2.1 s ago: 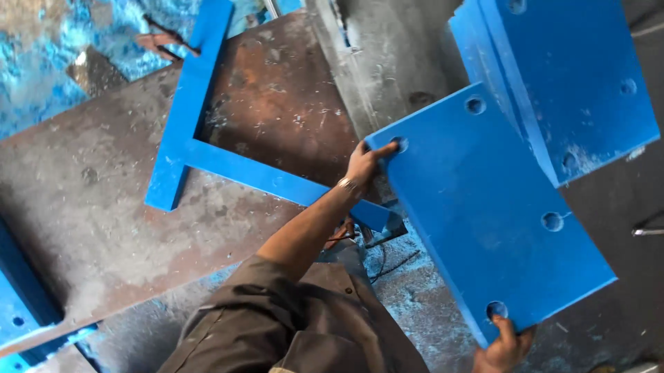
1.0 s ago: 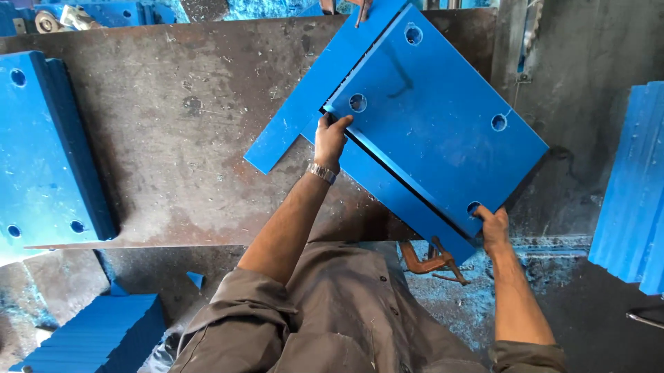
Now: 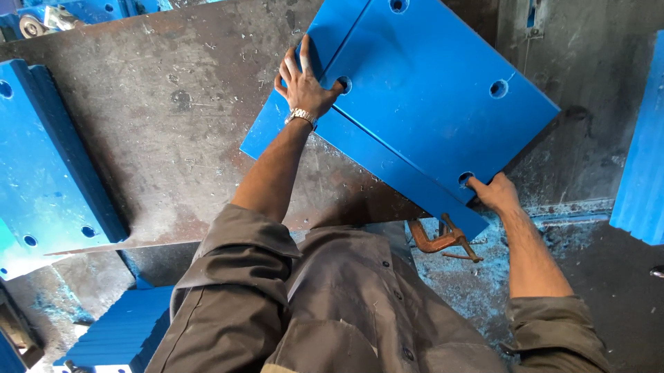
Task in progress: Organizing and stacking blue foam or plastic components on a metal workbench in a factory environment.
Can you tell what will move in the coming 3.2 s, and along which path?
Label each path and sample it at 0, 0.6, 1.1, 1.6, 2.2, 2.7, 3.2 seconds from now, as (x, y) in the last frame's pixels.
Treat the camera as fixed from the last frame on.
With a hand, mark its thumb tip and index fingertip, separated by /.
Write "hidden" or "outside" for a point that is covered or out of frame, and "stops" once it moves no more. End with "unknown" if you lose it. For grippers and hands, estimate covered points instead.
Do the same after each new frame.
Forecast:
blue plastic plate with four holes: (436, 88) (435, 83) (440, 88) (442, 92) (444, 92) (444, 90) (500, 252)
left hand: (337, 89)/(304, 36) (339, 88)/(308, 33) (340, 87)/(310, 30) (343, 85)/(307, 29) (336, 85)/(306, 30) (339, 82)/(309, 29) (395, 347)/(406, 343)
right hand: (468, 181)/(482, 176) (464, 181)/(478, 189) (465, 179)/(478, 187) (465, 178)/(482, 182) (463, 181)/(478, 186) (492, 220)/(492, 221) (388, 322)/(385, 321)

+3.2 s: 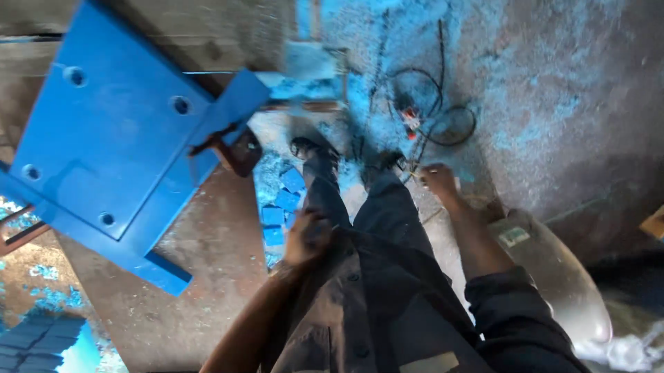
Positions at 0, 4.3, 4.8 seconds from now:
left hand: (326, 231)/(322, 217) (424, 285)/(422, 280) (426, 304)/(423, 297)

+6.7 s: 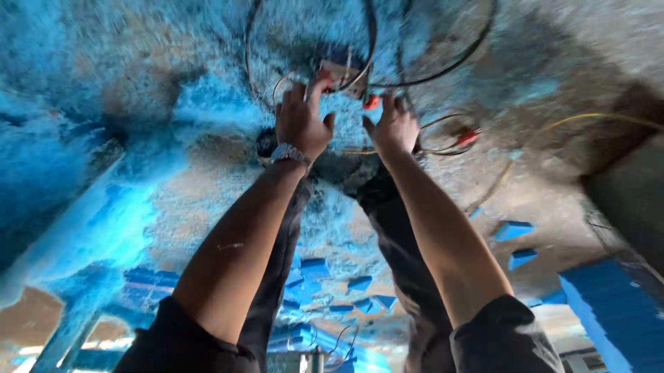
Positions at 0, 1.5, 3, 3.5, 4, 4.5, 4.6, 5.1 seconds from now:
red electrical plug: (371, 102) (366, 101) (354, 105) (335, 78) (335, 78) hidden hidden hidden
power socket box: (343, 73) (339, 74) (338, 78) (321, 53) (321, 53) hidden hidden hidden
left hand: (331, 116)/(324, 87) (323, 100)/(319, 74) (323, 102)/(323, 92) (334, 222)/(311, 204) outside outside outside outside
right hand: (364, 119)/(385, 96) (363, 105)/(372, 87) (350, 110)/(363, 99) (352, 214)/(371, 194) outside outside outside outside

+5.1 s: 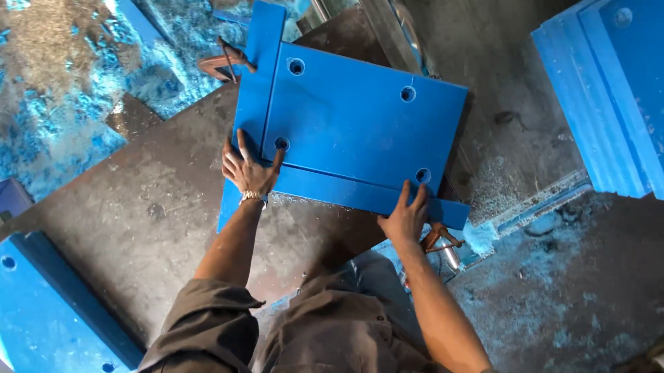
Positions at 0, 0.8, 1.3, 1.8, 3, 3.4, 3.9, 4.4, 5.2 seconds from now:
sliding metal saw table with clamped blue jig: (192, 223) (201, 212) (204, 213) (208, 208) (210, 206) (210, 207) (210, 207) (211, 208) (221, 213)
right hand: (378, 216)/(409, 181) (386, 218)/(408, 169) (399, 207)/(411, 168) (397, 208)/(411, 169) (405, 203)/(412, 168) (404, 204)/(411, 168) (404, 202)/(412, 168) (403, 202)/(413, 168) (402, 197)/(412, 167)

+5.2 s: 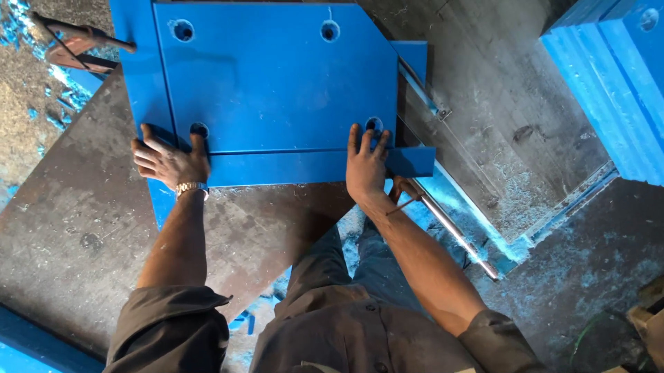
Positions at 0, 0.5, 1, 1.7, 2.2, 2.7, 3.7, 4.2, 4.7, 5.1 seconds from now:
red electrical plug: hidden hidden (459, 293) (459, 293) (447, 287) (444, 282) (436, 284) (436, 284) hidden hidden
power socket box: hidden hidden (459, 283) (459, 283) (447, 280) (446, 275) (447, 272) (447, 272) hidden hidden
sliding metal saw table with clamped blue jig: (140, 238) (135, 234) (132, 254) hidden hidden hidden hidden (163, 242) stops
left hand: (196, 136)/(138, 128) (211, 152)/(175, 146) (338, 263)/(320, 248) (462, 322)/(461, 316) (446, 277)/(453, 277) (445, 272)/(450, 273) (435, 318)/(438, 311) (430, 326)/(428, 322) (386, 303)/(379, 294) (302, 267)/(290, 257)
right hand: (356, 162)/(357, 126) (353, 160)/(358, 129) (414, 339)/(418, 321) (452, 342)/(449, 342) (441, 287)/(450, 290) (442, 282)/(449, 285) (407, 320)/(406, 316) (419, 367)/(416, 364) (444, 335)/(444, 329) (400, 334)/(400, 319)

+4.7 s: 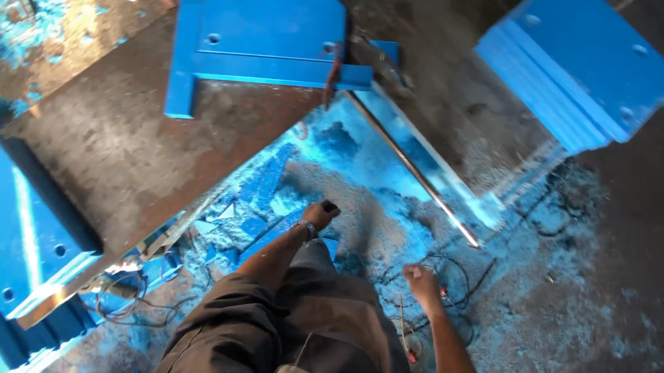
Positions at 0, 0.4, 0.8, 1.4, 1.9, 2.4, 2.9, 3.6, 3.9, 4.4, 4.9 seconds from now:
blue plastic plate with four holes: (272, 19) (272, 19) (272, 19) (265, 28) (272, 27) outside outside (36, 226) (30, 228) (22, 231) (22, 231)
left hand: (339, 210)/(334, 208) (261, 145)/(253, 140) (246, 124)/(226, 113) (223, 43)/(210, 44) (210, 25)/(203, 28) outside outside/(33, 99) (33, 298)/(47, 301) (35, 279)/(49, 297) (68, 194)/(47, 197) (250, 117)/(241, 103)
right hand: (403, 270)/(404, 268) (333, 177)/(336, 172) (255, 115)/(254, 103) outside outside outside outside outside outside (63, 160)/(59, 147) (275, 31)/(282, 30)

